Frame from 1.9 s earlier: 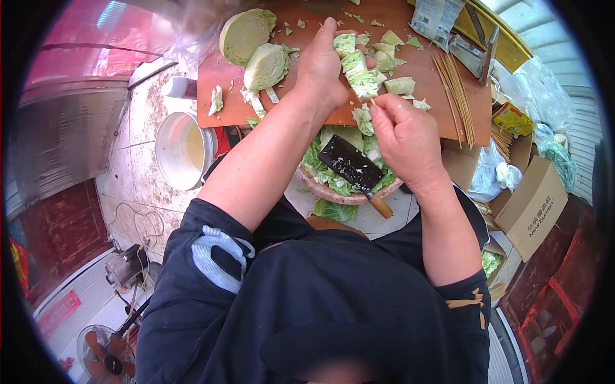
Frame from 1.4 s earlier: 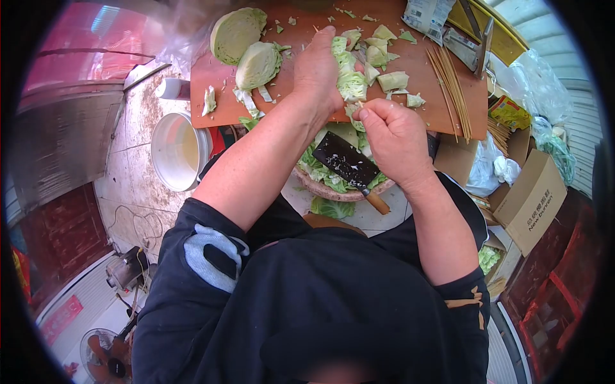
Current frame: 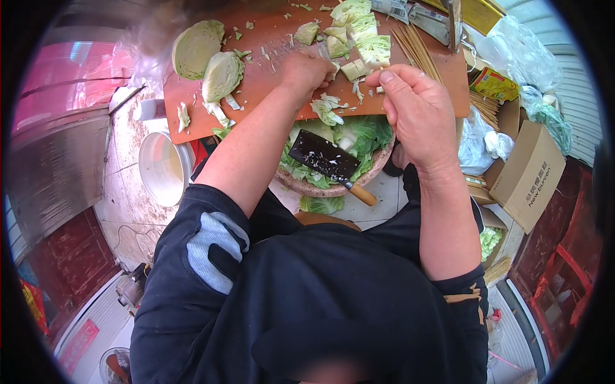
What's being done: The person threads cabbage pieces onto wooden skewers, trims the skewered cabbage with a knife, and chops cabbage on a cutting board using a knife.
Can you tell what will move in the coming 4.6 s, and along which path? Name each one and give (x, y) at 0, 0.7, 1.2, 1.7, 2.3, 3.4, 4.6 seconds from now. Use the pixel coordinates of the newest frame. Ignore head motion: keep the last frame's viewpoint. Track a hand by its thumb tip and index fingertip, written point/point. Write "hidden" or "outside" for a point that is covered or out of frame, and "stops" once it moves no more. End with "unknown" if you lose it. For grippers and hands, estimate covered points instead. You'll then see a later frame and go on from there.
wooden skewer with cabbage: (365, 33) (293, 62) (267, 68) (272, 65) (270, 68) (280, 62) (331, 41)
cabbage piece: (332, 70) (253, 18) (221, 21) (224, 19) (224, 30) (268, 29) (300, 16)
left hand: (333, 68)/(326, 66) (242, 23)/(245, 16) (218, 30)/(212, 21) (221, 25)/(219, 20) (210, 22)/(221, 21) (251, 26)/(253, 26) (306, 19)/(305, 17)
right hand: (384, 76)/(370, 85) (327, 103)/(320, 116) (301, 107)/(296, 119) (305, 108)/(298, 122) (305, 111)/(303, 119) (310, 104)/(300, 120) unknown

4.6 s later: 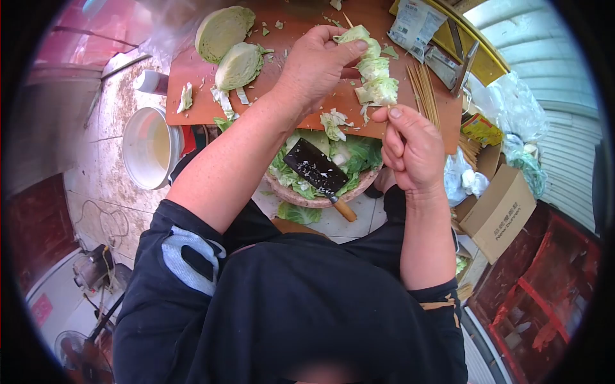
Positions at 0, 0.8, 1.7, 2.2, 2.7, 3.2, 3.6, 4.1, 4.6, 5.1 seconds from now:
wooden skewer with cabbage: (373, 67) (410, 56) (428, 71) (429, 74) (411, 75) (344, 64) (334, 63) (338, 62) (314, 60) (297, 72)
cabbage piece: (363, 94) (363, 94) (381, 94) (383, 66) (384, 22) outside outside (297, 15) (270, 21) hidden
left hand: (362, 42)/(354, 38) (355, 86)/(347, 76) (367, 92)/(365, 83) (378, 101)/(377, 88) (374, 29)/(369, 28) (295, 6)/outside (289, 3)/outside (308, 22)/(313, 8) outside (268, 13)/(290, 25)

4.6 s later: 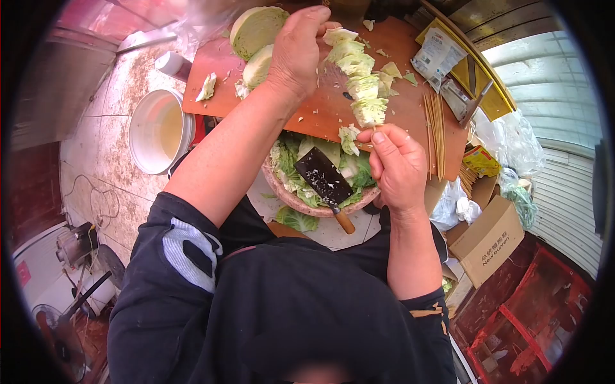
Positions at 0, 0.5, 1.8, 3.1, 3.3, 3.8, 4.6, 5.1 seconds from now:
wooden skewer with cabbage: (359, 79) (338, 85) (364, 107) (448, 126) (411, 115) (365, 93) (364, 95) (365, 89)
cabbage piece: hidden hidden hidden hidden (378, 41) (330, 18) (332, 21) (347, 31)
left hand: (313, 6)/(325, 10) (321, 23)/(336, 39) (357, 54)/(363, 69) (411, 75)/(411, 73) (373, 41)/(375, 37) (330, 26)/(331, 9) (334, 27)/(334, 9) (333, 36)/(335, 23)
right hand: (377, 131)/(361, 139) (348, 142)/(337, 151) (372, 148)/(358, 154) (453, 171)/(435, 171) (424, 167)/(406, 170) (385, 146)/(364, 154) (383, 147)/(361, 153) (377, 145)/(356, 151)

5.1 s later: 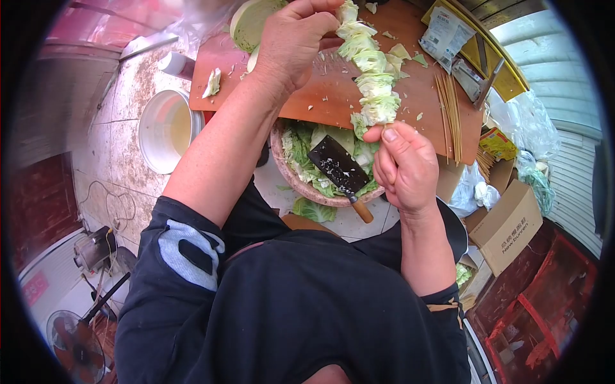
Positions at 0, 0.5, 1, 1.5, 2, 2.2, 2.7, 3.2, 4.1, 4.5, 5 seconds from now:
wooden skewer with cabbage: (371, 69) (351, 73) (351, 77) (351, 79) (337, 114) (317, 150) (284, 212) (291, 216) (286, 221) (296, 209) (287, 190)
cabbage piece: (347, 12) (338, 21) (334, 22) (329, 21) hidden hidden hidden hidden hidden hidden hidden
left hand: (333, 18)/(334, 5) (333, 6)/(332, 8) (336, 19)/(329, 17) (341, 25)/(327, 19) (324, 68)/(305, 39) (272, 105)/(322, 95) (298, 192)/(296, 186) (279, 190)/(296, 186) (272, 174)/(278, 178) (265, 180)/(292, 169) (289, 188)/(286, 171)
right hand: (389, 128)/(368, 136) (362, 120)/(344, 134) (353, 123)/(342, 137) (351, 129)/(340, 143) (337, 182)/(328, 179) (326, 209)/(316, 205) (299, 252)/(293, 257) (308, 250)/(298, 255) (304, 257)/(302, 257) (312, 249)/(303, 251) (349, 209)/(357, 203)

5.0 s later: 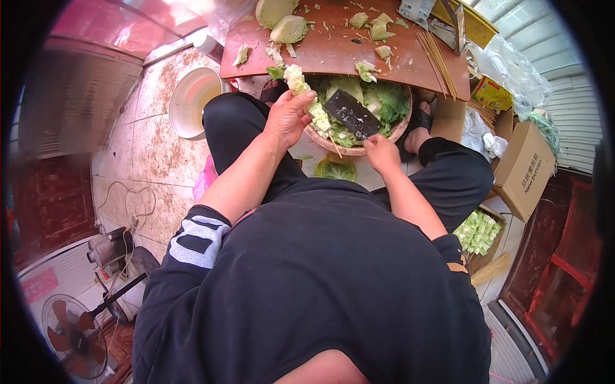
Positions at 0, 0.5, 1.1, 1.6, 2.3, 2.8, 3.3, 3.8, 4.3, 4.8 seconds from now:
wooden skewer with cabbage: (309, 102) (303, 107) (310, 114) (310, 113) (305, 113) (305, 110) (314, 114) (311, 113) (304, 111) (309, 107)
cleaver with wooden handle: (354, 116) (355, 119) (310, 118) (310, 122) (334, 109) (318, 116) (312, 123) (314, 122) (334, 119) (316, 121)
left hand: (311, 94)/(308, 89) (305, 113)/(303, 98) (317, 111)/(316, 108) (312, 113)/(313, 110) (310, 118)/(309, 96) (310, 118)/(309, 100) (309, 104)/(308, 98) (316, 109)/(312, 103) (303, 114)/(303, 96) (310, 101)/(308, 96)
right hand: (366, 142)/(374, 140) (374, 150)/(378, 144) (342, 159)/(348, 152) (343, 162)/(349, 153) (348, 158)/(354, 159) (347, 159)/(351, 156) (347, 162)/(351, 154) (348, 162)/(352, 155) (356, 159)/(360, 159) (348, 161)/(351, 155)

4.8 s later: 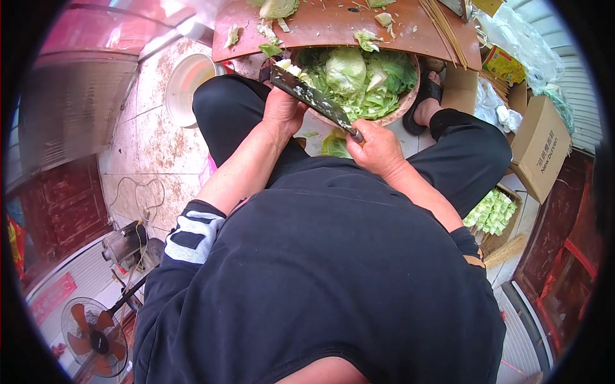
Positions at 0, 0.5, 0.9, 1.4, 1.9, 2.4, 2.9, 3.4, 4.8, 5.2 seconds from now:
wooden skewer with cabbage: (304, 82) (302, 85) (306, 92) (314, 98) (317, 99) (308, 92) (320, 91) (330, 88) (527, 137) (496, 211)
cleaver with wooden handle: (312, 97) (330, 97) (338, 86) (315, 94) (315, 94) (346, 91) (352, 76) (356, 83) stops
left hand: (304, 76)/(302, 70) (305, 86)/(296, 70) (320, 89)/(300, 72) (319, 93)/(316, 80) (321, 91)/(322, 86) (316, 92)/(299, 74) (325, 94)/(311, 74) (327, 81)/(319, 62) (338, 99)/(338, 87) (350, 109)/(351, 102)
right hand: (351, 138)/(354, 131) (360, 137)/(364, 134) (356, 129)/(362, 124) (350, 133)/(356, 126) (350, 132)/(355, 128) (362, 133)/(368, 132) (374, 103)/(377, 91) (357, 134)/(352, 135) (492, 185)/(487, 172) (472, 232)/(471, 226)

